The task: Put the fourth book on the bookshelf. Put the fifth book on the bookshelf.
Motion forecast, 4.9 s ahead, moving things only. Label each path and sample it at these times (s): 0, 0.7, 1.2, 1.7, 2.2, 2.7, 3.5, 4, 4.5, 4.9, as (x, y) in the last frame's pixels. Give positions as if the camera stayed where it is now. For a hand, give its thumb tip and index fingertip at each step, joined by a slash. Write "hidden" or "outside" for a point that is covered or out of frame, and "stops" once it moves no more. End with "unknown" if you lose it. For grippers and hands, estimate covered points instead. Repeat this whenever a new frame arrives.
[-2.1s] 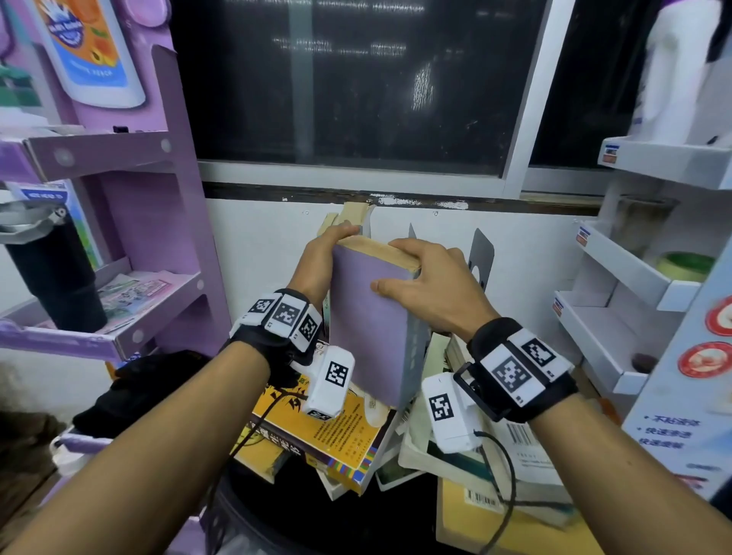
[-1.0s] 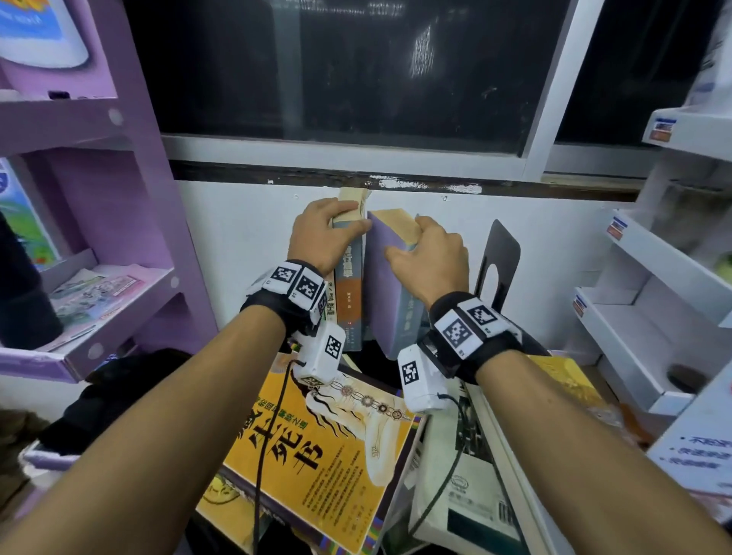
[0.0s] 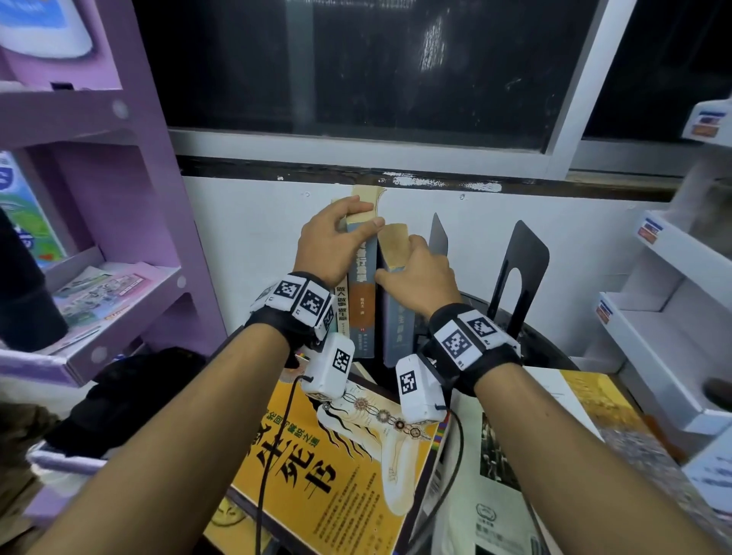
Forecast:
thick purple book with blue spine: (396, 300) (392, 299) (390, 299) (394, 296) (439, 315) stops
book with yellow-gray painting and white cover: (600, 435) (600, 435) (600, 435) (600, 435) (600, 435) (600, 435) (630, 509) (643, 480) (594, 379) (604, 398)
left hand: (380, 216)/(373, 205) (380, 215)/(373, 204) (379, 215)/(373, 205) (378, 218)/(372, 205) (405, 238)/(413, 230) (524, 339)/(498, 342) (555, 402)/(507, 395) (558, 359)/(535, 346) (528, 262)/(503, 240) (520, 279)/(514, 238)
right hand: (376, 270)/(403, 248) (369, 295)/(399, 244) (365, 294)/(396, 244) (377, 295)/(404, 240) (415, 310)/(426, 265) (554, 363)/(556, 327) (599, 433)/(591, 376) (617, 408)/(610, 339) (596, 306)/(635, 253) (599, 309)/(614, 261)

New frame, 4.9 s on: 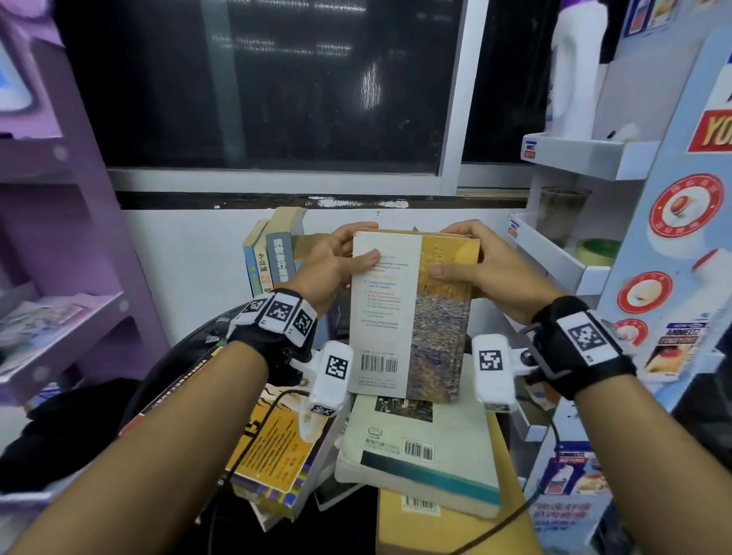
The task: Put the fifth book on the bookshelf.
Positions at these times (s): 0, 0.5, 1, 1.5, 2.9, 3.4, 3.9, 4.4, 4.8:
book with yellow-gray painting and white cover: (412, 316) (404, 325) (394, 304) (391, 262) (351, 255) (339, 267) (334, 283) stops
left hand: (381, 258)/(379, 231) (363, 247)/(362, 227) (315, 228)/(297, 212) (321, 247)/(293, 219) (317, 251)/(289, 221) (319, 252)/(291, 221) (311, 258)/(291, 218) (305, 267)/(288, 220) (306, 267)/(289, 221)
right hand: (429, 271)/(441, 240) (417, 274)/(420, 236) (403, 238)/(421, 210) (389, 198)/(408, 183) (356, 207)/(379, 175) (333, 223)/(353, 202) (315, 251)/(345, 223) (315, 302)/(336, 238) (319, 289)/(335, 239)

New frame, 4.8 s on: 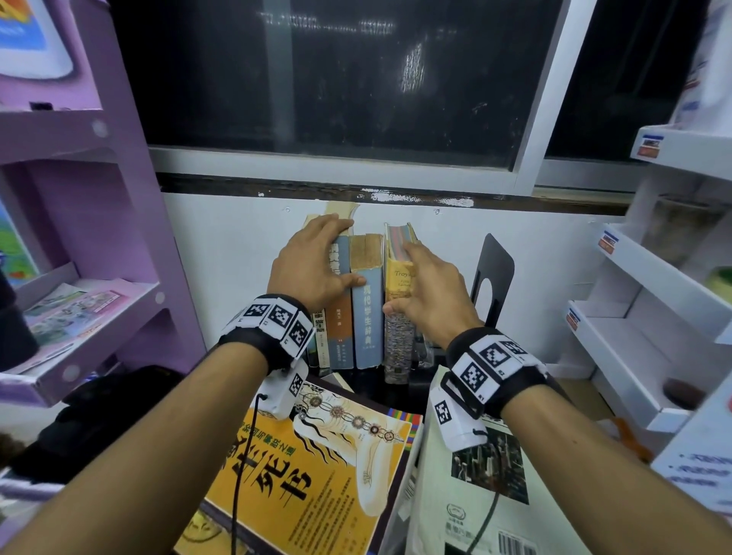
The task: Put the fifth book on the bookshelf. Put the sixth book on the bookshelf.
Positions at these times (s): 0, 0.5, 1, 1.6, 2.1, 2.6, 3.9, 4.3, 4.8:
book with yellow-gray painting and white cover: (398, 307) (398, 303) (398, 295) (396, 296) (396, 297) (398, 298) (395, 328) stops
orange-yellow book with black spine: (311, 469) (311, 469) (311, 469) (311, 469) (311, 469) (311, 469) (311, 469) (286, 471) (283, 461)
left hand: (367, 278)/(349, 222) (365, 280)/(349, 221) (363, 279)/(345, 221) (363, 279)/(346, 220) (365, 280)/(349, 221) (361, 274)/(349, 220) (268, 407)/(249, 370) (248, 434)/(221, 397) (248, 401)/(222, 408)
right hand: (382, 308)/(402, 248) (380, 294)/(399, 234) (380, 291)/(399, 231) (379, 296)/(390, 235) (384, 296)/(385, 234) (390, 292)/(383, 232) (291, 438)/(306, 374) (243, 523)/(267, 432) outside/(250, 426)

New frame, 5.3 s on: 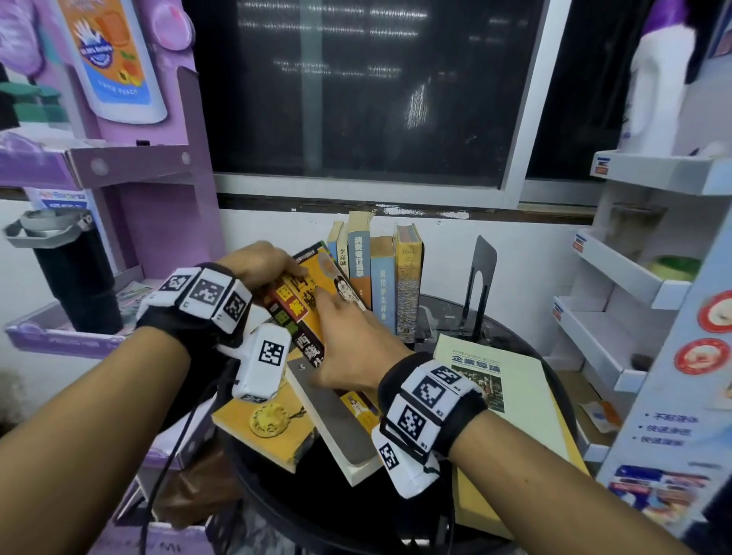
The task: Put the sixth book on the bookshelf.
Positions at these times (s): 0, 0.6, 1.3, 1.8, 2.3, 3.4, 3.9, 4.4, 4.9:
orange-yellow book with black spine: (324, 326) (378, 326) (417, 325) (474, 290) (477, 264) (432, 265) (430, 274) stops
left hand: (306, 272)/(293, 280) (359, 223)/(368, 244) (395, 244)/(397, 229) (401, 239)/(399, 226) (425, 241)/(417, 224) (425, 262)/(419, 227) stops
right hand: (306, 376)/(315, 305) (351, 302)/(369, 273) (415, 241)/(427, 224) (478, 201)/(492, 191) (484, 199)/(496, 183) (432, 220)/(438, 202) (423, 230)/(430, 214) (421, 226)/(428, 217) (419, 236)/(431, 215)

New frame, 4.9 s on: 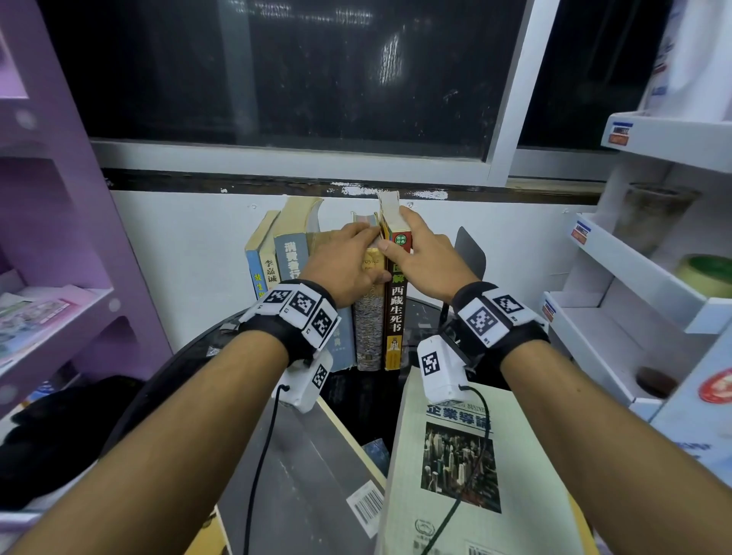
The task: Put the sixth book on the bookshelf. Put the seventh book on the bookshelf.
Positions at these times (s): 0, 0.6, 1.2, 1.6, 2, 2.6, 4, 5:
pale green book with city photo: (475, 469) (475, 469) (475, 469) (475, 469) (475, 469) (460, 459) (480, 362) (514, 373)
left hand: (389, 272)/(375, 223) (387, 271)/(375, 224) (388, 276)/(376, 231) (392, 290)/(377, 241) (428, 385)/(396, 335) (444, 465)/(411, 431) (448, 363)/(415, 293) (456, 306)/(435, 249)
right hand: (381, 238)/(398, 205) (380, 238)/(400, 206) (389, 247)/(412, 211) (415, 289)/(434, 258) (480, 408)/(483, 383) (495, 471)/(518, 457) (508, 373)/(624, 278) (596, 339)/(589, 281)

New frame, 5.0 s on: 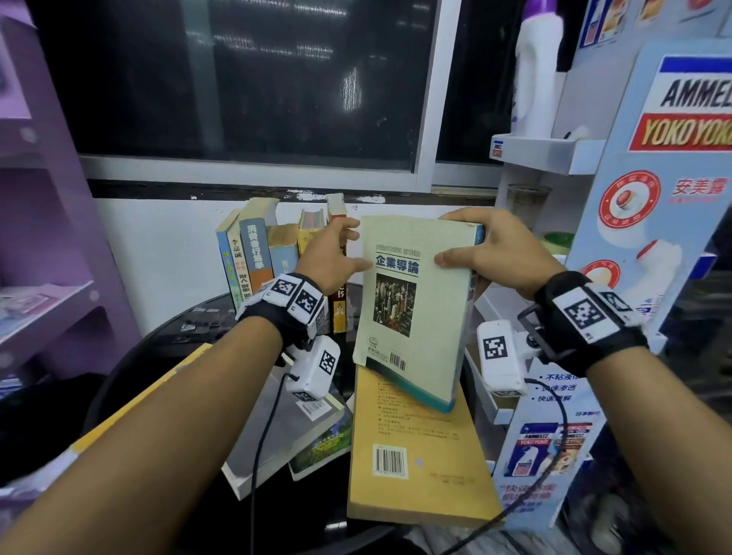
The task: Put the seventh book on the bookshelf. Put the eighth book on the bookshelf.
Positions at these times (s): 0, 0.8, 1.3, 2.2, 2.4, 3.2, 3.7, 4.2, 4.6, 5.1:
pale green book with city photo: (414, 307) (379, 258) (362, 254) (351, 260) (352, 261) (349, 262) (349, 260) (348, 259) (346, 265) (346, 265)
left hand: (370, 260)/(356, 223) (349, 216)/(335, 197) (342, 226)/(339, 207) (340, 227)/(337, 208) (340, 227)/(337, 207) (339, 227)/(336, 207) (338, 226)/(337, 203) (332, 233)/(330, 208) (312, 249)/(312, 226) (256, 328)/(244, 316)
right hand: (440, 260)/(438, 228) (387, 223)/(395, 202) (363, 226)/(374, 207) (344, 234)/(350, 216) (346, 254)/(349, 216) (342, 255)/(351, 206) (341, 252)/(351, 209) (345, 250)/(355, 215) (335, 268)/(351, 232) (282, 334)/(302, 306)

